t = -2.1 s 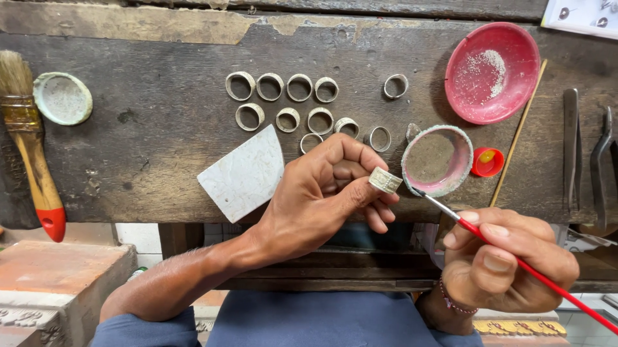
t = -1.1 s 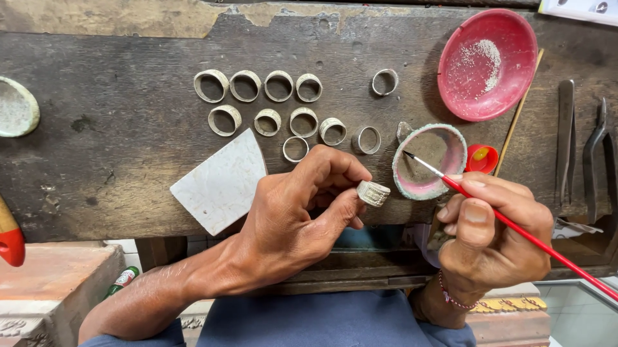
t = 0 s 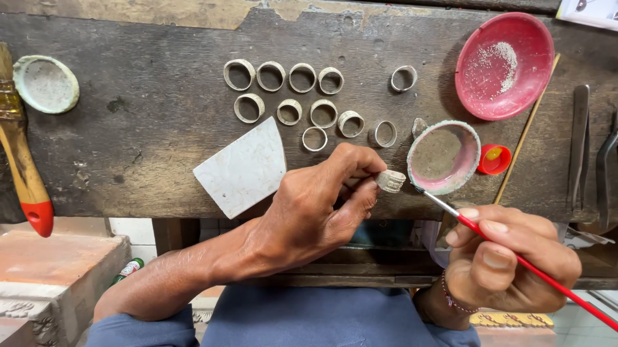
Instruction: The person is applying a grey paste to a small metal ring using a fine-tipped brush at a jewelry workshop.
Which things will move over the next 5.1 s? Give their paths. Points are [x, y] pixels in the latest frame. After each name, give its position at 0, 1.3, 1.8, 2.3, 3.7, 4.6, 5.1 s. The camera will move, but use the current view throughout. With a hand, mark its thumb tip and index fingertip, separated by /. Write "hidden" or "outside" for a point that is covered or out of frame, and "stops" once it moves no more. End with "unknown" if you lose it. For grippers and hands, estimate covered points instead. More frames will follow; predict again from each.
thin red fine-tipped brush: [517, 258] [526, 224] [515, 214] [517, 218] [509, 251] [527, 232] [509, 217]
right hand: [505, 241]/[501, 233] [506, 203]/[504, 197] [494, 192]/[492, 187] [499, 201]/[498, 193] [492, 234]/[491, 226] [511, 212]/[511, 206] [488, 198]/[490, 190]

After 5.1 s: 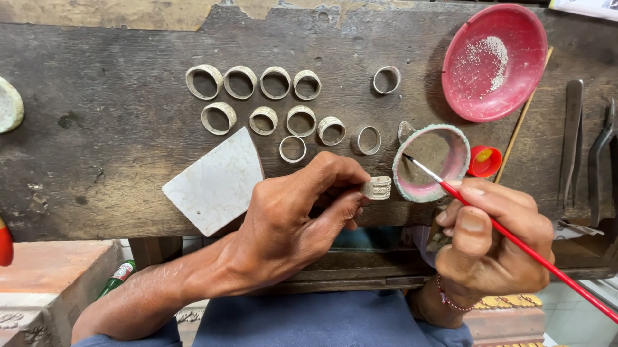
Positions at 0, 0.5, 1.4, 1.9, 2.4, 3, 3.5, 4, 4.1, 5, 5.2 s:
thin red fine-tipped brush: [499, 227] [512, 243] [496, 265] [498, 260] [498, 265] [496, 264] [498, 262] [496, 262] [498, 265] [505, 218] [503, 218]
right hand: [477, 208]/[479, 198] [497, 227]/[491, 214] [478, 248]/[477, 239] [479, 241]/[480, 235] [485, 251]/[484, 242] [480, 247]/[479, 238] [484, 244]/[480, 238] [478, 243]/[477, 238] [481, 247]/[482, 241] [486, 200]/[484, 191] [484, 200]/[482, 191]

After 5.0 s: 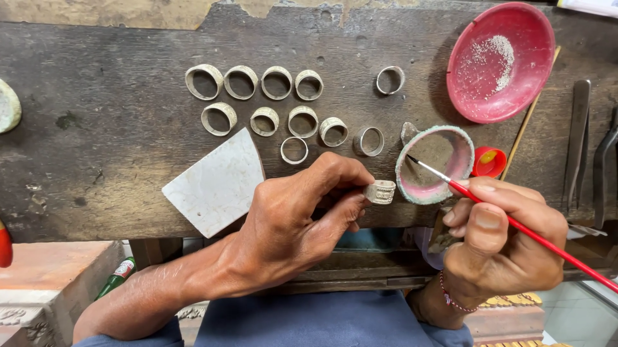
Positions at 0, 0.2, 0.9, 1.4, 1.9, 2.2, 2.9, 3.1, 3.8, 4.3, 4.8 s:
thin red fine-tipped brush: [509, 221] [506, 221] [515, 269] [503, 271] [500, 267] [508, 273] [496, 274] [495, 274] [520, 249] [499, 234] [496, 232]
right hand: [490, 203]/[488, 193] [487, 203]/[485, 193] [506, 260]/[499, 238] [491, 261]/[484, 241] [485, 259]/[483, 241] [491, 266]/[491, 242] [478, 266]/[483, 249] [480, 263]/[483, 248] [505, 230]/[500, 219] [480, 214]/[482, 208] [480, 212]/[480, 207]

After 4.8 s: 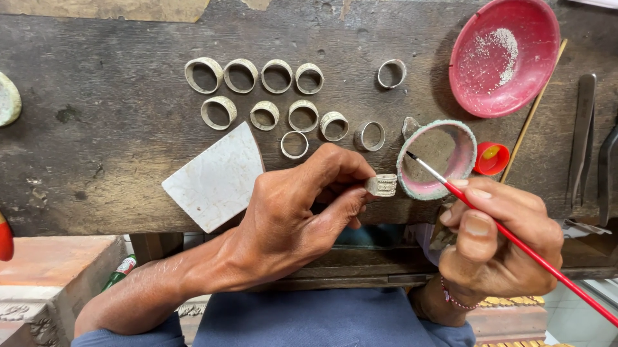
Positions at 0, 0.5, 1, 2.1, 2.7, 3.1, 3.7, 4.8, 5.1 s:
thin red fine-tipped brush: [498, 227] [510, 270] [497, 267] [495, 266] [493, 266] [498, 271] [509, 224] [504, 268] [498, 265]
right hand: [482, 206]/[482, 201] [495, 252]/[497, 245] [484, 245]/[487, 246] [478, 247]/[482, 246] [477, 248]/[481, 245] [487, 251]/[488, 250] [492, 210]/[490, 200] [490, 248]/[491, 245] [484, 242]/[485, 243]

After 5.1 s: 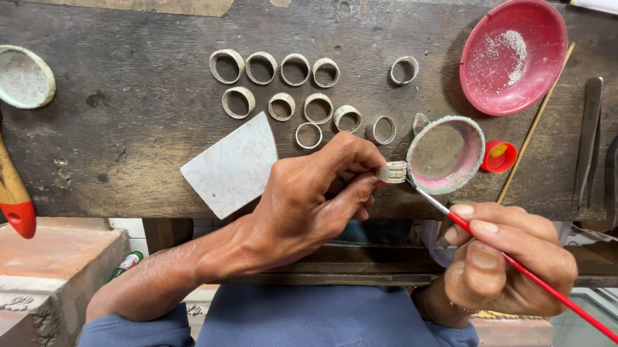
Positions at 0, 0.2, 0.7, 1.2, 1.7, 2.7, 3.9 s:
ornate silver ring: [393, 172] [393, 172] [394, 171] [393, 173] [407, 195] [399, 179] [401, 180]
thin red fine-tipped brush: [503, 255] [502, 254] [501, 255] [521, 255] [525, 212] [540, 265] [521, 266]
left hand: [375, 179]/[377, 174] [375, 179]/[377, 174] [376, 179]/[378, 174] [376, 180]/[378, 175] [399, 201]/[396, 196] [393, 185]/[388, 181] [392, 182]/[388, 176]
right hand: [490, 233]/[491, 235] [486, 232]/[488, 235] [487, 230]/[486, 235] [508, 239]/[510, 233] [505, 194]/[500, 187] [542, 252]/[524, 237] [506, 249]/[503, 239]

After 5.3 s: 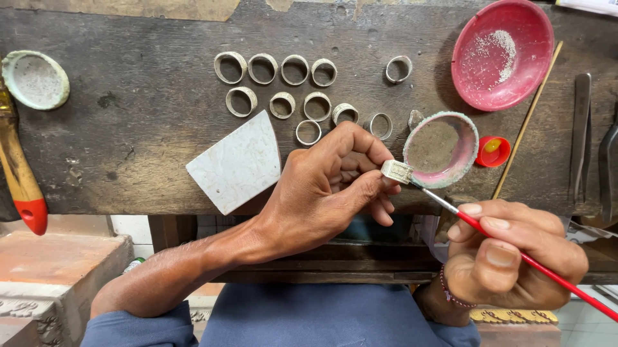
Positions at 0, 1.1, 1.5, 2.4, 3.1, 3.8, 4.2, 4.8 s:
thin red fine-tipped brush: [517, 252] [515, 212] [505, 205] [503, 259] [498, 257] [500, 260] [511, 259] [510, 206]
right hand: [509, 238]/[502, 228] [495, 191]/[492, 184] [485, 186]/[485, 175] [485, 241]/[488, 235] [482, 232]/[484, 234] [482, 238]/[488, 240] [499, 239]/[499, 233] [490, 185]/[491, 179]

